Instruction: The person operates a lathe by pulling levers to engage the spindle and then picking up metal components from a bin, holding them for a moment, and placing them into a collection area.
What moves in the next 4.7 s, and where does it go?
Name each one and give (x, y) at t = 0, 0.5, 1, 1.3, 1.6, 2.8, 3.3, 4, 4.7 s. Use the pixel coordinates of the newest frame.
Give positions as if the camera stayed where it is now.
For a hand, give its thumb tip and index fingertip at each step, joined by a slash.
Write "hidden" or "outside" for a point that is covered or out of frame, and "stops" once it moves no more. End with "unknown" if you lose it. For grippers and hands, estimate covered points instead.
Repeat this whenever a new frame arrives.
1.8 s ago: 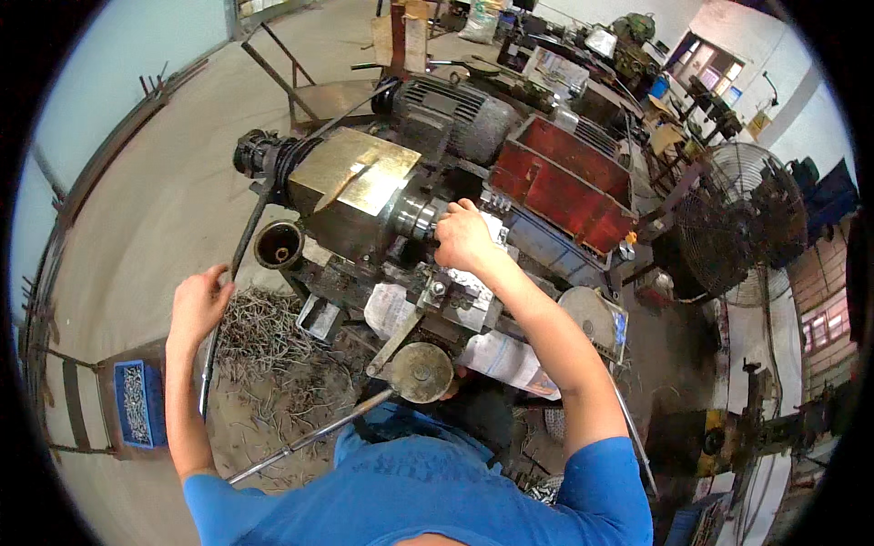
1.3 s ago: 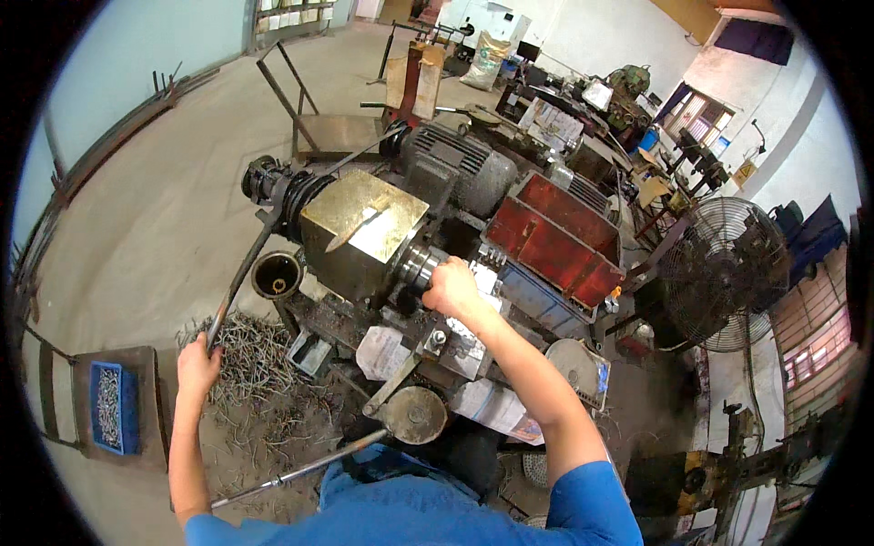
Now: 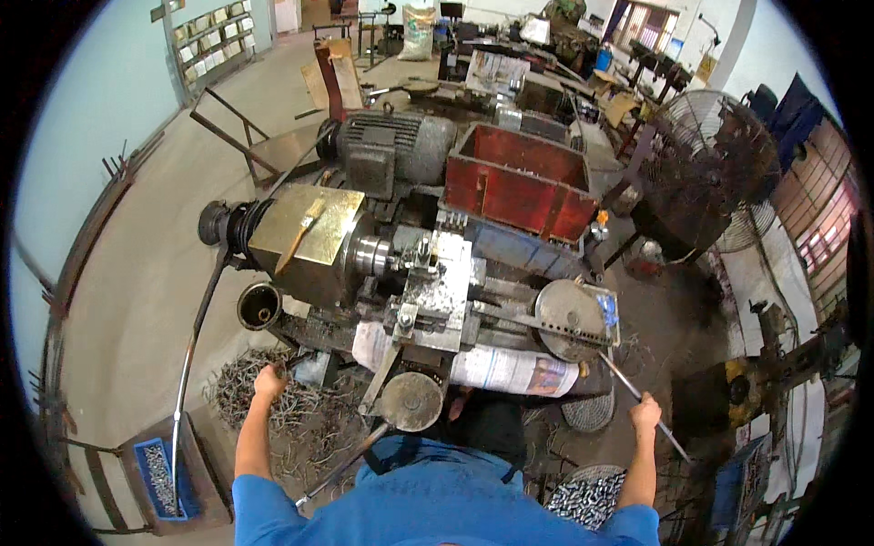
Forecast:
long bent clamping lever: (190, 355) (190, 355) (190, 355) (190, 355) (190, 355) (222, 354) (216, 342) (200, 340) (203, 342)
straight steel feed lever: (642, 403) (582, 432) (600, 422) (643, 396) stops
short black switch lever: (283, 366) (270, 398) (277, 369) (295, 361) (301, 363) hidden hidden hidden hidden
left hand: (287, 380)/(281, 374) (272, 403)/(272, 401) (281, 375)/(274, 369) (307, 366)/(292, 367) (317, 374)/(305, 374) (234, 375)/(220, 377) (223, 363)/(222, 365) (211, 355)/(211, 359) (213, 356)/(213, 359)
right hand: (638, 408)/(641, 400) (573, 456)/(586, 452) (599, 441)/(610, 438) (634, 398)/(648, 381) (623, 389)/(640, 367) (399, 279)/(402, 273) (571, 222)/(575, 190) (576, 486)/(584, 483) (584, 481)/(590, 480)

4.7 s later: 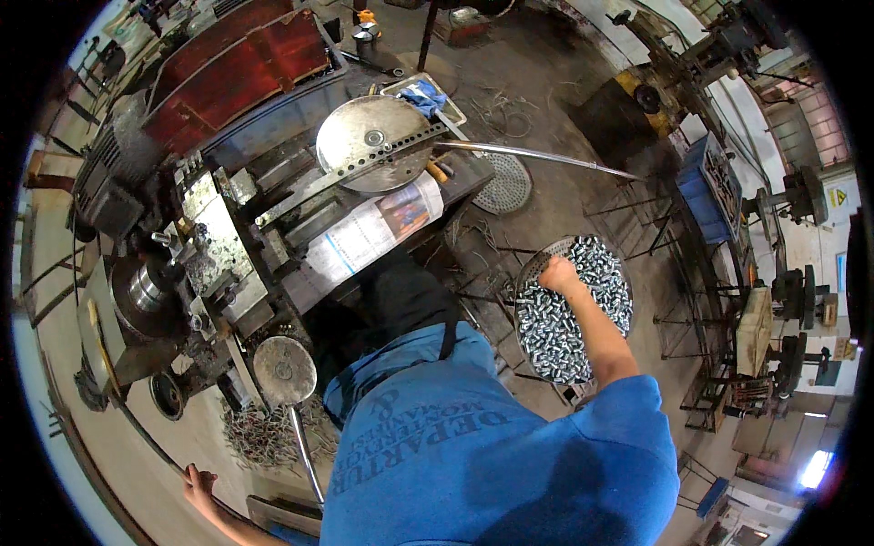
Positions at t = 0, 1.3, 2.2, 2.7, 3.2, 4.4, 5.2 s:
long bent clamping lever: (175, 467) (202, 488) (202, 488) (202, 488) (179, 504) (190, 490) (190, 490)
small metal component: (544, 270) (248, 347) (264, 365) (176, 291) (166, 267) stops
left hand: (188, 466)/(193, 464) (244, 353)/(251, 356) (263, 373)/(260, 365) (189, 490)/(176, 481) (229, 483)/(214, 486) (242, 401)/(234, 402) (239, 417)/(232, 416)
right hand: (544, 275)/(550, 268) (296, 396)/(283, 376) (301, 398)/(300, 385) (214, 294)/(198, 288) (197, 269)/(188, 258) (227, 229)/(197, 228) (534, 159)/(532, 127)

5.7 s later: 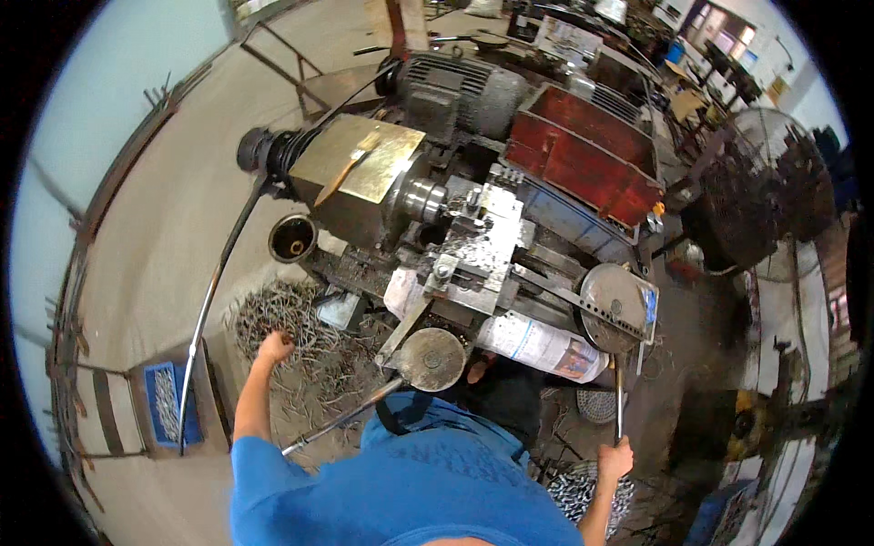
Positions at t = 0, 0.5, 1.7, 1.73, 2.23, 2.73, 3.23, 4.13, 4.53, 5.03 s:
long bent clamping lever: (216, 280) (216, 280) (216, 280) (216, 280) (218, 273) (243, 283) (249, 272) (231, 253) (232, 256) (238, 307)
straight steel feed lever: (619, 416) (596, 420) (673, 418) stops
short black switch lever: (291, 334) (299, 330) (318, 307) (321, 304) hidden hidden hidden hidden hidden hidden
small metal component: (448, 209) (448, 209) (448, 209) (448, 209) (434, 204) (439, 205) (606, 128) hidden hidden hidden
small metal component: hidden hidden hidden hidden hidden hidden hidden hidden (582, 480) (538, 351)
left hand: (290, 345)/(288, 343) (302, 340)/(301, 337) (332, 319)/(321, 310) (332, 321)/(321, 311) (215, 283)/(213, 295) (252, 305)/(244, 310) (260, 285)/(258, 289) (239, 271)/(238, 275) (240, 276)/(237, 281) (459, 328)/(456, 302)
right hand: (607, 448)/(618, 446) (573, 453)/(587, 452) (581, 311)/(590, 281) (559, 295)/(565, 261) (440, 233)/(440, 227) (441, 233)/(444, 226) (593, 175)/(598, 136) (573, 487)/(579, 488) (570, 491)/(580, 479) (533, 403)/(536, 362)

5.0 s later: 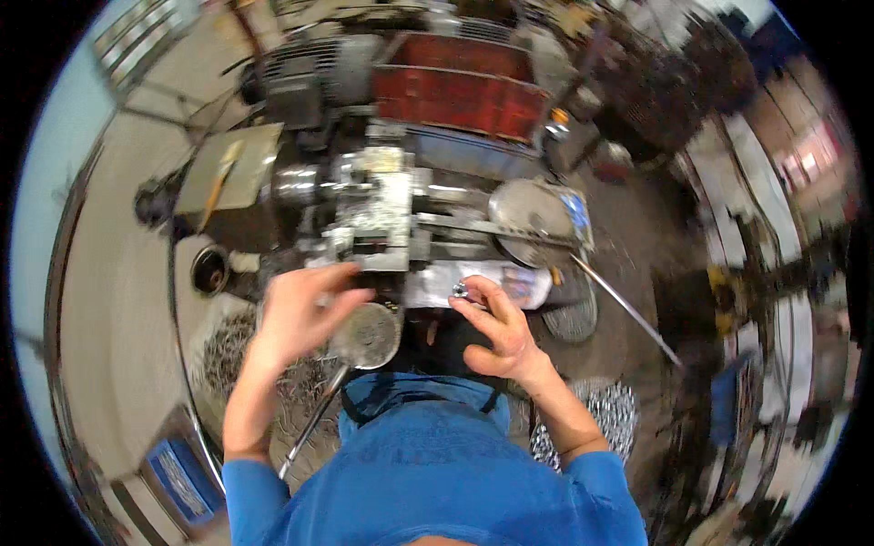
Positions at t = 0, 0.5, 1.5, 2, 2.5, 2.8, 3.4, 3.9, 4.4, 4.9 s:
long bent clamping lever: (179, 348) (179, 348) (188, 344) (191, 345) (152, 358) (157, 344) stops
straight steel feed lever: (627, 307) (627, 307) (627, 307) (627, 307) (627, 307) (627, 307) (629, 312) (571, 344) (565, 344) (630, 304)
short black switch lever: hidden hidden hidden hidden hidden hidden (254, 317) (250, 358) (250, 346) (259, 317)
small metal component: (460, 291) (393, 290) (340, 178) (342, 180) (333, 181) stops
left hand: (364, 296)/(354, 272) (394, 300)/(384, 306) (205, 373)/(193, 376) (201, 377)/(190, 378) (149, 373)/(145, 369) (213, 325)/(205, 324) (255, 325)/(252, 324) (258, 367)/(249, 363) (256, 355)/(252, 352) (271, 319)/(260, 322)
right hand: (475, 344)/(458, 302) (423, 335)/(394, 307) (353, 205)/(343, 194) (350, 204)/(345, 195) (344, 204)/(335, 193) (439, 190)/(424, 167) (617, 312)/(624, 288) (565, 381)/(576, 376) (557, 382)/(568, 379) (620, 300)/(629, 287)

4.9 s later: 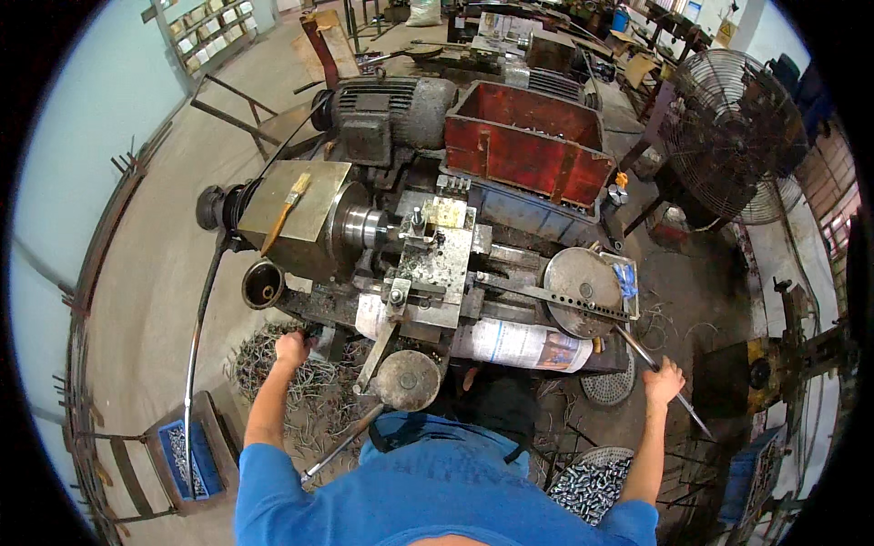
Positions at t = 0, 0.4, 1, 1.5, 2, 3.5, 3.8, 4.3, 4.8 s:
long bent clamping lever: (194, 339) (194, 339) (202, 345) (229, 344) (218, 335) (217, 373) stops
straight steel feed lever: (664, 378) (662, 384) (623, 419) stops
small metal component: hidden hidden hidden hidden hidden (449, 335) (443, 329) (417, 319) (386, 267)
left hand: (314, 341)/(302, 342) (315, 352)/(303, 344) (190, 328)/(186, 333) (236, 358)/(225, 354) (228, 345)/(229, 347) (435, 330)/(461, 344) (424, 323)/(452, 339) (419, 327)/(413, 335) (342, 302)/(343, 299)
right hand: (655, 373)/(666, 360) (623, 345)/(632, 323) (392, 253)/(395, 245) (401, 240)/(407, 228) (576, 222)/(575, 187) (466, 378)/(449, 351) (456, 374)/(441, 343) (430, 372)/(413, 346) (405, 303)/(391, 282)

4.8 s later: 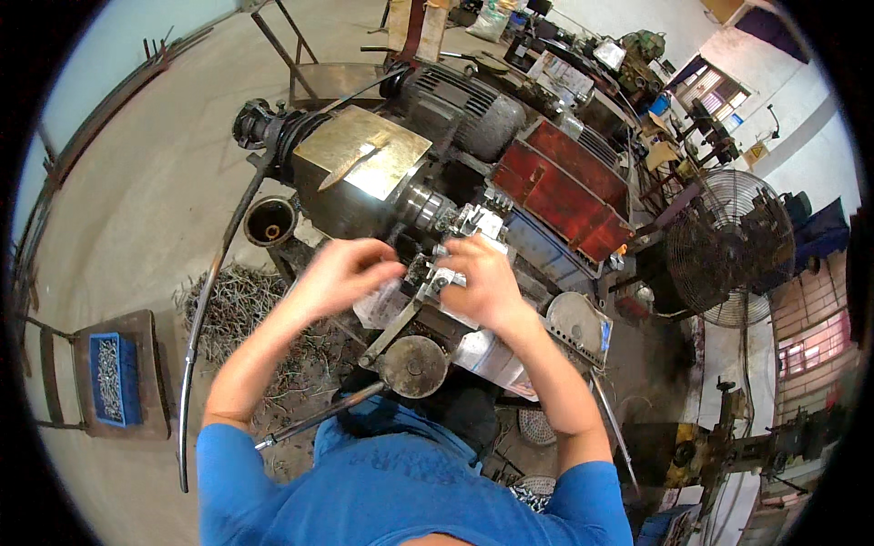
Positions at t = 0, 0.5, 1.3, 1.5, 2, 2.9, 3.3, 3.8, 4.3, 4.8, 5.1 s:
long bent clamping lever: (205, 293) (210, 279) (173, 242) (179, 253) (179, 253) (179, 253) (179, 253) (179, 253) (179, 253) (193, 260) (214, 263)
straight steel feed lever: (616, 430) (616, 430) (616, 430) (616, 430) (620, 428) (551, 439) (573, 438) (618, 426) stops
short black switch lever: hidden hidden hidden (277, 288) (275, 288) (260, 312) (260, 303) (292, 298) hidden hidden hidden
small metal component: (440, 251) (441, 217) (450, 218) (440, 218) (440, 218) (440, 218) (440, 218) (440, 218) (440, 218) (435, 214) (431, 215)
left hand: (398, 268)/(393, 266) (201, 300)/(190, 294) (186, 247)/(179, 228) (282, 292)/(273, 285) (277, 299)/(272, 285) (258, 323)/(258, 320) (263, 307)/(260, 306) (304, 300)/(288, 304) (278, 295)/(271, 281) (204, 265)/(189, 274) (227, 287)/(208, 288)
right hand: (450, 291)/(443, 267) (440, 247)/(444, 235) (453, 250)/(450, 230) (511, 279)/(507, 254) (596, 399)/(606, 380) (522, 468)/(534, 466) (563, 461)/(574, 459) (587, 424)/(602, 411) (514, 301)/(518, 274) (431, 245)/(438, 235) (427, 245)/(434, 236)

